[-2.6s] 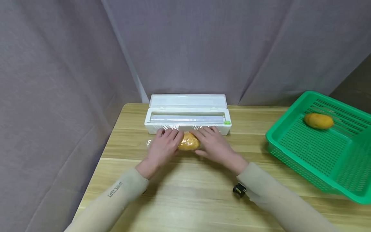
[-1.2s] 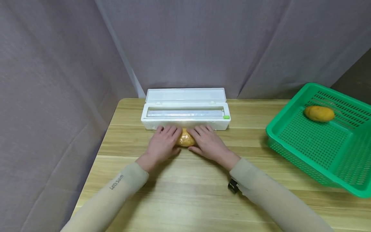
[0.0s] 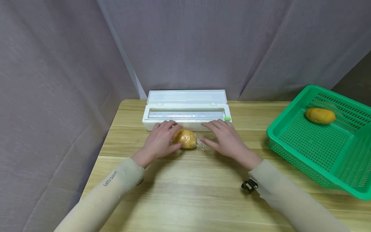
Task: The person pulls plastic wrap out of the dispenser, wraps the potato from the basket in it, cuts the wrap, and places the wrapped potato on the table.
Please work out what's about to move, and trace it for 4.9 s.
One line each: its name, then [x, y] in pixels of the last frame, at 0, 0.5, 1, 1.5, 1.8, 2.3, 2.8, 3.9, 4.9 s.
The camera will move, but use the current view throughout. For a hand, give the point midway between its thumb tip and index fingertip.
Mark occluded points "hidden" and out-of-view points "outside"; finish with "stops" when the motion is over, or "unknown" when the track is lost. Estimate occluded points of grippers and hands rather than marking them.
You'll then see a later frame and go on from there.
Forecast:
left hand: [189, 135] [203, 121] [221, 115] [231, 117] [234, 118] [234, 120] [233, 118] [206, 118] [154, 117]
right hand: [207, 131] [227, 118] [232, 116] stops

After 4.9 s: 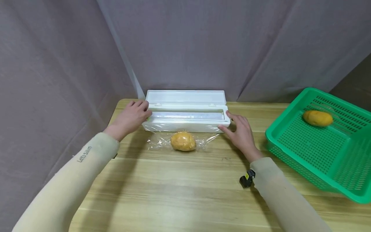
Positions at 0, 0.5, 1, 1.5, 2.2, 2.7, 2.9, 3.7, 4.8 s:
left hand: [153, 117] [157, 120] [159, 120] [157, 122] [154, 132] [153, 139] [153, 142] [157, 145] [186, 137]
right hand: [229, 120] [229, 119] [229, 119] [230, 119] [226, 131] [225, 140] [225, 143] [224, 144] [202, 140]

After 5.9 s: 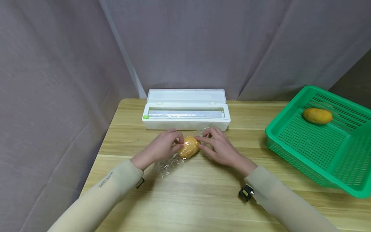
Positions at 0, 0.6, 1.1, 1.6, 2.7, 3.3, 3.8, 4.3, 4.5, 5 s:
yellow potato: [189, 148] [193, 155] [193, 155] [193, 156] [195, 157] [195, 158] [195, 158] [195, 159] [195, 158] [198, 158]
sheet of clear plastic wrap: [187, 150] [191, 160] [192, 160] [192, 162] [193, 164] [192, 165] [191, 165] [192, 165] [192, 164] [197, 158]
left hand: [190, 145] [194, 153] [196, 157] stops
right hand: [203, 141] [203, 143] [213, 139] [210, 137] [203, 133] [201, 147] [202, 156] [199, 151] [199, 152] [205, 148]

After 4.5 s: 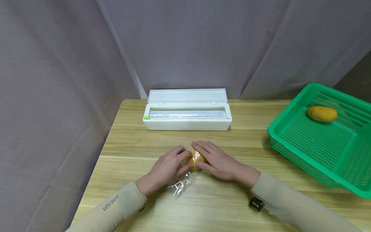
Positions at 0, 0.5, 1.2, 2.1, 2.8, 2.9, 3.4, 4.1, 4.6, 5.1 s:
yellow potato: [196, 159] [200, 158] [201, 166] [195, 167] stops
sheet of clear plastic wrap: [194, 164] [198, 158] [200, 162] [195, 160] [196, 162] [196, 162] [195, 161] [195, 163] stops
left hand: [199, 161] [199, 159] [201, 157] [200, 172] [201, 174] [201, 173] [200, 173] [200, 171] [198, 170] [194, 171]
right hand: [200, 153] [206, 148] [217, 156] [209, 146] [201, 146] [201, 147] [201, 142] [202, 144] [202, 157] [204, 163]

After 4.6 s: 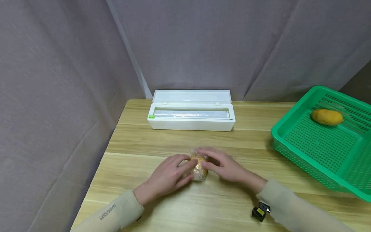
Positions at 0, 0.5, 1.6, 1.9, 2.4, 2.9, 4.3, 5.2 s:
yellow potato: [199, 167] [199, 165] [201, 163] [200, 163] [200, 162] [199, 158] [241, 146] [242, 146]
sheet of clear plastic wrap: [199, 166] [199, 165] [201, 163] [200, 163] [200, 162] [199, 158] [241, 146] [242, 146]
left hand: [201, 169] [197, 170] [198, 164] [198, 163] [199, 160] [196, 157] [189, 151] [189, 151]
right hand: [205, 157] [207, 163] [206, 162] [206, 162] [207, 161] [206, 158] [252, 144] [252, 147]

